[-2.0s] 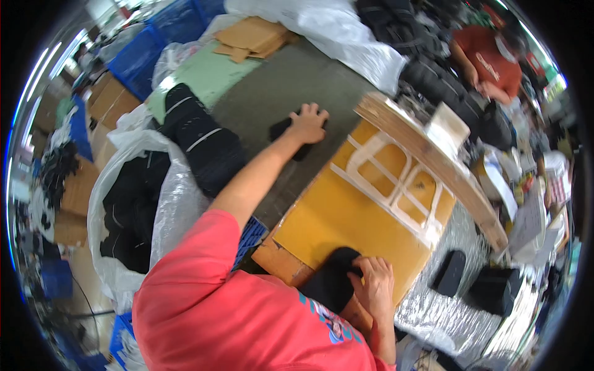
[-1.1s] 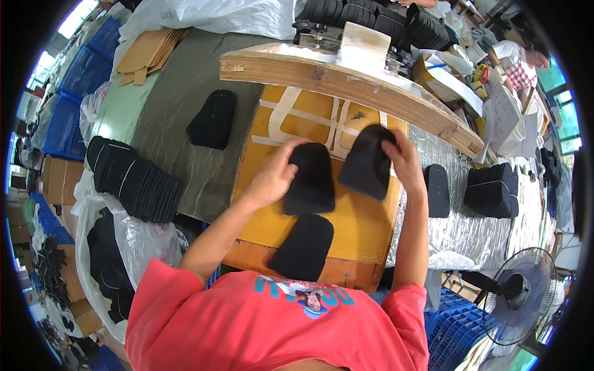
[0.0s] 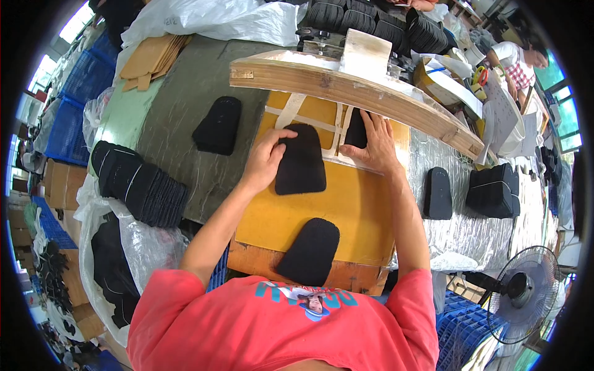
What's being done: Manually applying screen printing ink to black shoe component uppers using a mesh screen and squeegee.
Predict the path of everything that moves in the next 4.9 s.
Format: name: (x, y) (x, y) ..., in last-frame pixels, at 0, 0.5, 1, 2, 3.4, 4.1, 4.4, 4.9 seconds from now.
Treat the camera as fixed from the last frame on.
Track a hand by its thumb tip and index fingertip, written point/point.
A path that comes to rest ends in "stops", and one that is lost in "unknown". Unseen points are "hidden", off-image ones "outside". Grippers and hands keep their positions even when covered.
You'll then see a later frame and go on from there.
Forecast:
wooden screen printing frame: (360, 89) (360, 89) (360, 89) (349, 95) (327, 123) (340, 123) (333, 90) (358, 90)
wooden squeegee: (365, 55) (365, 55) (365, 55) (365, 55) (365, 113) (368, 83) (376, 60) (376, 60)
black shoe upper piece: (300, 160) (316, 128) (315, 127) (306, 128) (306, 128) (306, 128) (306, 128) (313, 127)
left hand: (280, 149)/(291, 136) (319, 120)/(320, 98) (323, 125)/(318, 100) (214, 88)/(250, 72) (268, 163)/(267, 154) (265, 158)/(266, 149) (234, 85)/(245, 64) (290, 105)/(290, 94)
right hand: (341, 149)/(364, 110) (350, 135)/(367, 111) (352, 133)/(371, 111) (410, 133)/(414, 126) (385, 117)/(379, 106) (383, 83)/(383, 71) (473, 115)/(472, 107) (376, 131)/(387, 126)

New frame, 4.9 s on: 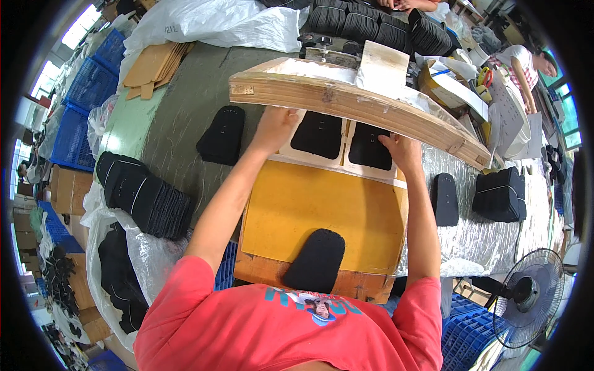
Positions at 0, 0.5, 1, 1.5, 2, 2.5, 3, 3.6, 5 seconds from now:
black shoe upper piece: (371, 147) (370, 149) (367, 149) (437, 177) (439, 196) (440, 196) (439, 200) (444, 198) (444, 198)
black shoe upper piece: (317, 135) (319, 137) (315, 139) (308, 136) (291, 153) (270, 185) (236, 157) (226, 133) (219, 138)
black shoe upper piece: (316, 261) (316, 261) (316, 261) (316, 261) (316, 261) (316, 261) (316, 261) (312, 265) (361, 143)
left hand: (295, 113)/(294, 102) (303, 141)/(296, 104) (296, 132)/(294, 113) (297, 117)/(296, 102) (273, 139)/(275, 110) (256, 169)/(250, 134) (217, 144)/(220, 122) (214, 121)/(214, 108) (310, 258)/(318, 245)
right hand: (382, 137)/(393, 132) (382, 137)/(392, 126) (379, 134)/(386, 119) (447, 165)/(456, 151) (447, 184)/(459, 173) (435, 190)/(451, 167) (433, 188)/(448, 171) (331, 258)/(331, 234) (347, 148)/(365, 115)

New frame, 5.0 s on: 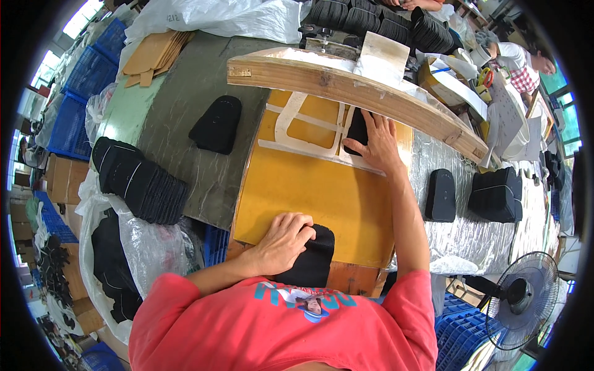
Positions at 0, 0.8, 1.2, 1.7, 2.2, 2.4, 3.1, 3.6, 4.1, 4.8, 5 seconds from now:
black shoe upper piece: (360, 134) (361, 134) (361, 134) (361, 132) (366, 130) (361, 130) (361, 136) (360, 135) (361, 133) (360, 129) (372, 130)
black shoe upper piece: (308, 254) (316, 122) (318, 122) (314, 139) (316, 198) (311, 199) (322, 124) (325, 125) (322, 121) (313, 122) (322, 122)
black shoe upper piece: hidden (311, 176) (311, 176) (308, 201) (320, 260) stops
left hand: (304, 248)/(312, 235) (306, 92)/(310, 84) (304, 135)/(311, 120) (307, 168)/(314, 159) (305, 184)/(306, 164) (302, 180)/(305, 164) (319, 107)/(317, 91) (326, 121)/(322, 95) (339, 129)/(341, 104) (333, 126)/(336, 107) (338, 121)/(338, 101)
right hand: (346, 139)/(364, 107) (349, 131)/(365, 109) (351, 132)/(367, 110) (351, 131)/(367, 109) (354, 131)/(368, 110) (350, 129)/(364, 108) (351, 131)/(367, 111) (353, 130)/(367, 110) (356, 130)/(367, 108) (362, 134)/(370, 113) (372, 126)/(376, 110)

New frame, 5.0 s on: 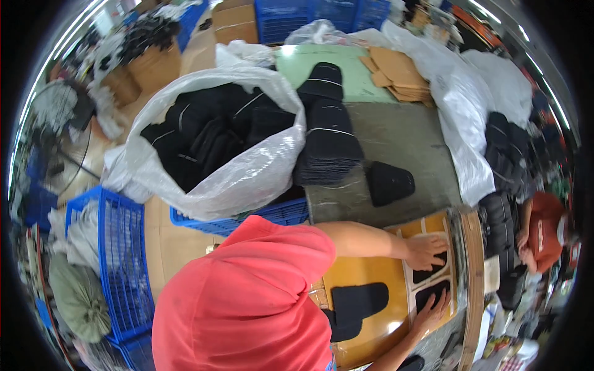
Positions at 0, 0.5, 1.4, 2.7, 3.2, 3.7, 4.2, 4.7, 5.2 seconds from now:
wooden screen printing frame: (473, 288) (473, 288) (433, 279) (432, 267) (454, 283) (468, 282) stops
wooden squeegee: (491, 275) (491, 275) (463, 282) (438, 274) (485, 267) stops
black shoe upper piece: (432, 297) (431, 294) hidden hidden (430, 300) (430, 300) (433, 305) outside outside
black shoe upper piece: (430, 265) (428, 261) (428, 261) (428, 261) (428, 261) (428, 261) (422, 263) (425, 260) (401, 182)
left hand: (429, 272)/(443, 263) (447, 211)/(454, 187) (382, 241)/(397, 236) (378, 238)/(395, 232) (427, 234)/(444, 222) (434, 228)/(450, 213) (421, 248)/(435, 242) (424, 242)/(430, 239) (383, 166)/(396, 162)
right hand: (434, 295)/(445, 290) (436, 296)/(443, 290) (465, 288)/(473, 283) (444, 289)/(449, 279) (500, 343)/(506, 336) (438, 313)/(444, 310) (431, 301)/(439, 302) outside outside

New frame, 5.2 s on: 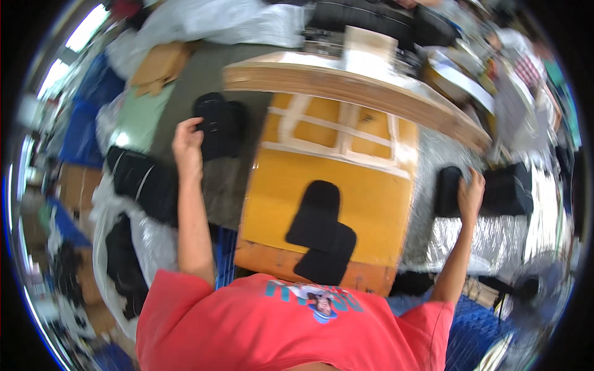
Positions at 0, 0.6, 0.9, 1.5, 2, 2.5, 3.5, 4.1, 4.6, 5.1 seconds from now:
black shoe upper piece: (213, 126) (229, 128) (226, 126) (233, 125) (228, 119) (231, 122) (218, 130) (220, 125) stops
black shoe upper piece: (315, 215) (315, 215) (315, 215) (315, 215) (315, 215) (315, 215) (315, 215) (314, 210) (301, 202) (302, 213)
black shoe upper piece: (328, 256) (328, 256) (328, 256) (328, 256) (328, 256) (328, 256) (328, 256) (324, 256) (352, 224) (370, 137)
left hand: (199, 135)/(199, 121) (213, 121)/(220, 114) (209, 117)/(218, 110) (213, 124)/(209, 114) (217, 130)/(209, 118) (216, 130)/(209, 111) (200, 136)/(196, 111) (308, 200)/(321, 180) (292, 189)/(302, 166) (295, 194)/(302, 184)
right hand: (461, 179)/(471, 165) (443, 175)/(459, 158) (402, 190)/(410, 168) (273, 165)/(271, 130) (247, 145)/(238, 119) (226, 126)/(247, 106) (231, 150)/(234, 127) (338, 242)/(347, 222) (367, 205)/(366, 192) (366, 122)/(375, 103)

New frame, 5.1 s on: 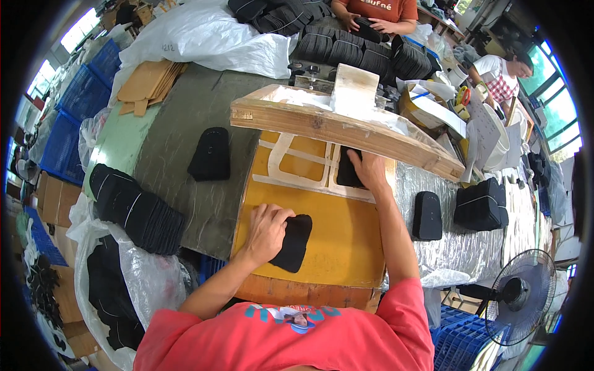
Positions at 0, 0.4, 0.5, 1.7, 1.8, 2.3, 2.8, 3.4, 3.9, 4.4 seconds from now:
wooden screen printing frame: (348, 122) (348, 122) (348, 122) (348, 122) (348, 122) (348, 122) (348, 122) (328, 153) (332, 152) (330, 148)
wooden squeegee: (355, 90) (355, 90) (355, 90) (355, 90) (355, 90) (355, 90) (355, 90) (351, 106) (370, 130) (317, 111)
black shoe upper piece: (291, 242) (288, 227) (288, 214) (309, 160) (310, 159) (306, 157) (305, 154) hidden hidden hidden
left hand: (283, 224)/(291, 215) (275, 216)/(281, 204) (275, 203)/(282, 193) (318, 153)/(318, 134) (318, 159)/(318, 137) (316, 172)/(323, 144) (210, 104)/(218, 78) (258, 190)/(259, 186) stops
right hand: (349, 153)/(358, 135) (340, 156)/(350, 144) (339, 159)/(348, 146) (341, 169)/(354, 145) (339, 175)/(354, 146) (340, 175)/(355, 148) (348, 171)/(357, 149) (370, 105)/(374, 85) (379, 130)/(372, 126) (325, 123)/(325, 114)

